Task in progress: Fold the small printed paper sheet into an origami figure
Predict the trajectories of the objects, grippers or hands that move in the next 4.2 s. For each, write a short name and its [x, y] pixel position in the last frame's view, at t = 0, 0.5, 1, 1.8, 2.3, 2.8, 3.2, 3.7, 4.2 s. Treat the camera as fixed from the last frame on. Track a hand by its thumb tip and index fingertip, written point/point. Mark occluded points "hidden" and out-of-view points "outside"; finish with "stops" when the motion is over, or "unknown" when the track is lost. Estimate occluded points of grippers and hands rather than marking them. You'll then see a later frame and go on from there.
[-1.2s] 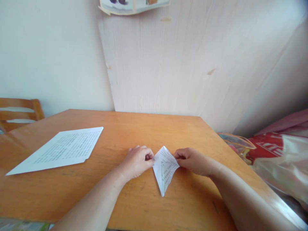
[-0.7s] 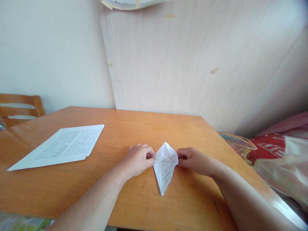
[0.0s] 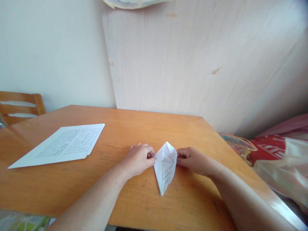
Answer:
left hand: [154, 159]/[153, 159] [153, 159]/[153, 158] [155, 158]/[158, 161] [165, 171]/[159, 159] stops
right hand: [173, 162]/[175, 166] [173, 162]/[174, 162] [175, 162]/[173, 162] [175, 146]/[176, 147] [168, 151]/[170, 155] [169, 149]/[170, 141] [169, 147]/[169, 141] [171, 141]/[173, 145] [168, 145]/[171, 147]

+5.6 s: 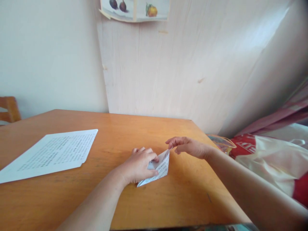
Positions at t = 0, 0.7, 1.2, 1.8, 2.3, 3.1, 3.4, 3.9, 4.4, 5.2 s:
folded printed origami paper: [157, 169] [157, 169] [157, 169] [157, 169] [158, 167] [161, 173] [161, 171] [160, 173] [160, 174] [160, 176]
left hand: [157, 175]/[159, 164] [155, 173]/[159, 164] [155, 174]/[159, 165] [155, 173]/[160, 164] [152, 169]/[158, 164] [158, 163]/[158, 167] [161, 166]/[158, 166] [161, 168]/[157, 167] [161, 170]/[158, 165] [161, 171]/[158, 165]
right hand: [176, 152]/[169, 150] [173, 156]/[170, 157] [176, 152]/[173, 153] [173, 149]/[169, 148] [170, 161]/[167, 160] [173, 178]/[173, 183] [173, 169]/[170, 169] [176, 184]/[174, 190] [174, 185]/[176, 186] [174, 189]/[174, 186]

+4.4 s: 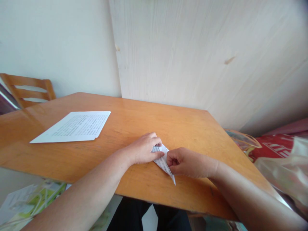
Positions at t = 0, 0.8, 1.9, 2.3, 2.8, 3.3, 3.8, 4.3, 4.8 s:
left hand: [164, 154]/[161, 150] [164, 155]/[162, 150] [166, 170]/[161, 151] [166, 171]/[162, 150] [166, 171]/[162, 150] [169, 173]/[162, 152] [167, 176]/[162, 151] [161, 149]/[163, 152] [157, 153]/[164, 140]
right hand: [174, 170]/[176, 171] [174, 173]/[174, 171] [172, 175]/[172, 172] [173, 176]/[173, 172] [173, 179]/[172, 172] [173, 178]/[173, 172] [176, 174]/[173, 172] [174, 165]/[174, 167] [170, 148]/[168, 149]

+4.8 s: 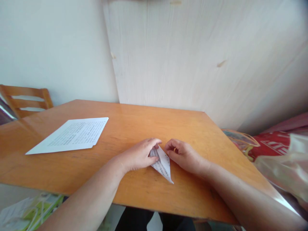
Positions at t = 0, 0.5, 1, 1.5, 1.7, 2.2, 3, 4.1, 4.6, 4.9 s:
folded printed origami paper: [161, 161] [160, 161] [162, 171] [162, 170] [162, 170] [161, 171] [175, 174] [179, 182] stops
left hand: [156, 158]/[163, 144] [157, 157]/[160, 136] [164, 162]/[165, 133] [149, 150]/[151, 154] [144, 167]/[144, 171] [145, 174]/[148, 167] [155, 154]/[156, 158] [156, 154]/[159, 158] [156, 156]/[158, 161] [154, 154]/[157, 160]
right hand: [168, 152]/[166, 153] [166, 157]/[162, 161] [164, 155]/[162, 153] [164, 158]/[161, 155] [163, 159]/[161, 156] [162, 162]/[159, 160] [164, 156]/[163, 158] [162, 158]/[163, 163] stops

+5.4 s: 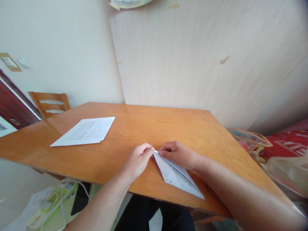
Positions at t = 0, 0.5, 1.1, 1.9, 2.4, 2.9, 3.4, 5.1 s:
folded printed origami paper: [177, 173] [177, 172] [175, 170] [168, 162] [168, 162] [167, 162] [166, 163] [159, 158]
left hand: [155, 148]/[154, 156] [151, 146]/[154, 156] [155, 148]/[154, 155] [146, 146]/[145, 150] [145, 146]/[146, 145] [176, 178]/[174, 157] [176, 187]/[169, 157] [161, 163]/[166, 165]
right hand: [160, 155]/[163, 159] [161, 154]/[163, 160] [163, 149]/[165, 153] [169, 165]/[171, 161] [171, 165]/[171, 162] [171, 161]/[172, 163] [170, 163]/[172, 164] unknown

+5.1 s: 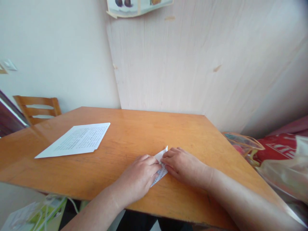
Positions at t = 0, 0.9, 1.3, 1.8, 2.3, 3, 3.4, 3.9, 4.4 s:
left hand: [161, 173]/[166, 175] [161, 175]/[162, 172] [161, 177]/[164, 171] [163, 176]/[167, 170] [163, 177]/[166, 171] [164, 177]/[165, 173] [164, 177]/[167, 172] [163, 176]/[167, 171] [164, 173]/[164, 168]

